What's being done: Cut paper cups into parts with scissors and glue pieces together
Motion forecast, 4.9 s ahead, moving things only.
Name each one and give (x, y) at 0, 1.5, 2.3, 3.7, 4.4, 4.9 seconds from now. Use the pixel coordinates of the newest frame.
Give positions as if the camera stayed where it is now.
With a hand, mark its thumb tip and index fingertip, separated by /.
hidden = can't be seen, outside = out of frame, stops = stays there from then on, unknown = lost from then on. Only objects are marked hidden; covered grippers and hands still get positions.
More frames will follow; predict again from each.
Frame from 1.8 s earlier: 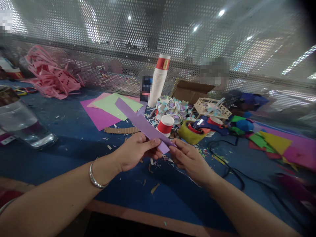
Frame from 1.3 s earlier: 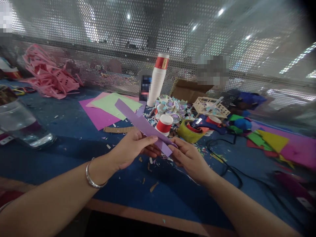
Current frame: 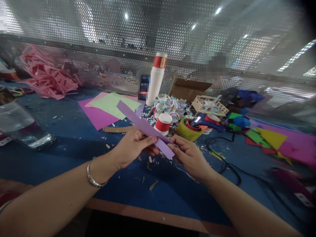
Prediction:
purple paper strip: (145, 128) (151, 128) (152, 131) (155, 132) (157, 132) (162, 140)
left hand: (160, 138)/(161, 144) (161, 136)/(162, 146) (158, 134)/(158, 142) (159, 134)/(159, 143) (158, 130)/(157, 137) (166, 139)/(164, 148)

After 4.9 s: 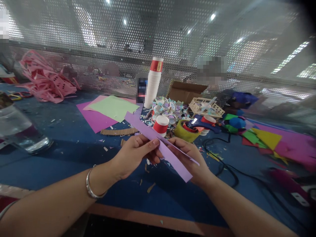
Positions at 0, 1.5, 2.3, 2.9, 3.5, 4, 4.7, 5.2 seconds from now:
purple paper strip: (157, 142) (147, 131) (151, 136) (149, 134) (142, 133) (145, 144) (143, 134) (151, 137)
small dark scissors: (168, 142) (163, 140) (163, 143) (162, 143) (163, 145) (164, 147) (165, 146) (165, 143)
left hand: (161, 140)/(161, 149) (151, 132)/(153, 141) (156, 140)/(154, 156) (153, 138)/(156, 138) (147, 127)/(147, 131) (150, 128)/(149, 134) (148, 127)/(148, 136) (152, 134)/(150, 133)
right hand: (167, 145)/(164, 150) (163, 144)/(159, 147) (165, 146)/(162, 151) (164, 146)/(161, 151) (161, 152)/(160, 147) (158, 153)/(159, 153) (159, 152)/(159, 144) (164, 146)/(164, 156)

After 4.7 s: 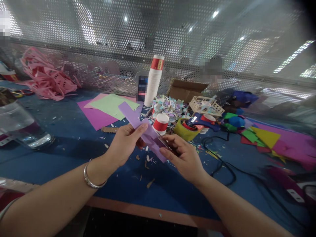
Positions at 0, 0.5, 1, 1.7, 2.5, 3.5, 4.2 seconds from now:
purple paper strip: (143, 131) (151, 133) (158, 142) (159, 144) (162, 147) stops
left hand: (148, 124)/(149, 133) (152, 130)/(150, 130) (158, 138)/(157, 140) (162, 141)/(162, 141) (161, 141)/(160, 143) (160, 137)/(159, 139) (159, 138)/(158, 141)
right hand: (159, 148)/(159, 141) (164, 143)/(164, 153) (164, 141)/(166, 154) (165, 143)/(170, 156) (165, 141)/(167, 157) (165, 141)/(163, 152) (163, 142)/(163, 154)

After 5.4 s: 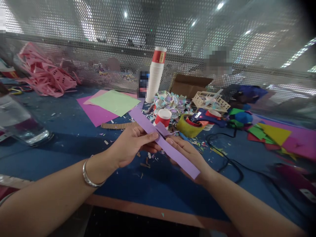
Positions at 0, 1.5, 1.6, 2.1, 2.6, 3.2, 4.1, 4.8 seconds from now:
purple paper strip: (162, 142) (164, 147) (164, 147) (170, 150) (171, 152) (175, 155) stops
left hand: (161, 134)/(160, 137) (157, 131)/(155, 135) (158, 132)/(155, 136) (158, 131)/(156, 135) (159, 133)/(158, 138) (160, 136)/(160, 142) (158, 132)/(159, 138) (155, 128)/(158, 135)

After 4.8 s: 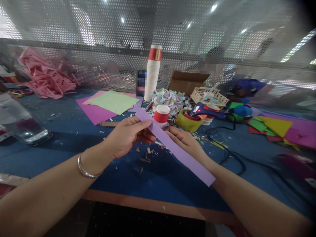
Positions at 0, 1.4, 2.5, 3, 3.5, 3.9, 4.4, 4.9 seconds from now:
purple paper strip: (173, 147) (188, 166) (191, 184) (173, 153) (157, 131) (148, 121) (154, 129) (152, 128)
left hand: (153, 120)/(155, 127) (156, 126)/(157, 132) (162, 135)/(160, 141) (157, 127)/(155, 129) (149, 118)/(148, 118) (160, 129)/(159, 129) (159, 129)/(160, 131) (164, 133)/(164, 136)

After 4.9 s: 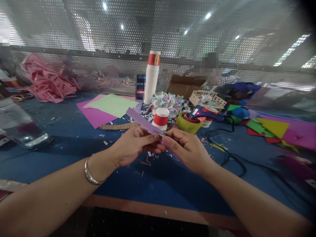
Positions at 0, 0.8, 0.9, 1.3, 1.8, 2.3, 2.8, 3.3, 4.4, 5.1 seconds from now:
purple paper strip: (153, 130) (153, 131) (152, 131) (153, 131) (155, 135) (158, 158) (158, 158) (157, 150) (150, 132) (145, 126)
left hand: (164, 135)/(165, 138) (165, 137)/(166, 142) (165, 137)/(166, 142) (164, 136)/(166, 141) (157, 130)/(156, 132) (160, 142)/(160, 147) (164, 145)/(160, 151) (162, 151)/(157, 150) (154, 127)/(153, 127) (149, 128)/(148, 116)
right hand: (163, 137)/(165, 146) (164, 137)/(168, 148) (164, 137)/(168, 148) (164, 136)/(166, 146) (169, 130)/(172, 142) (160, 140)/(161, 140) (162, 138)/(165, 144) (161, 141)/(163, 145) (161, 144)/(159, 137) (162, 143)/(162, 134)

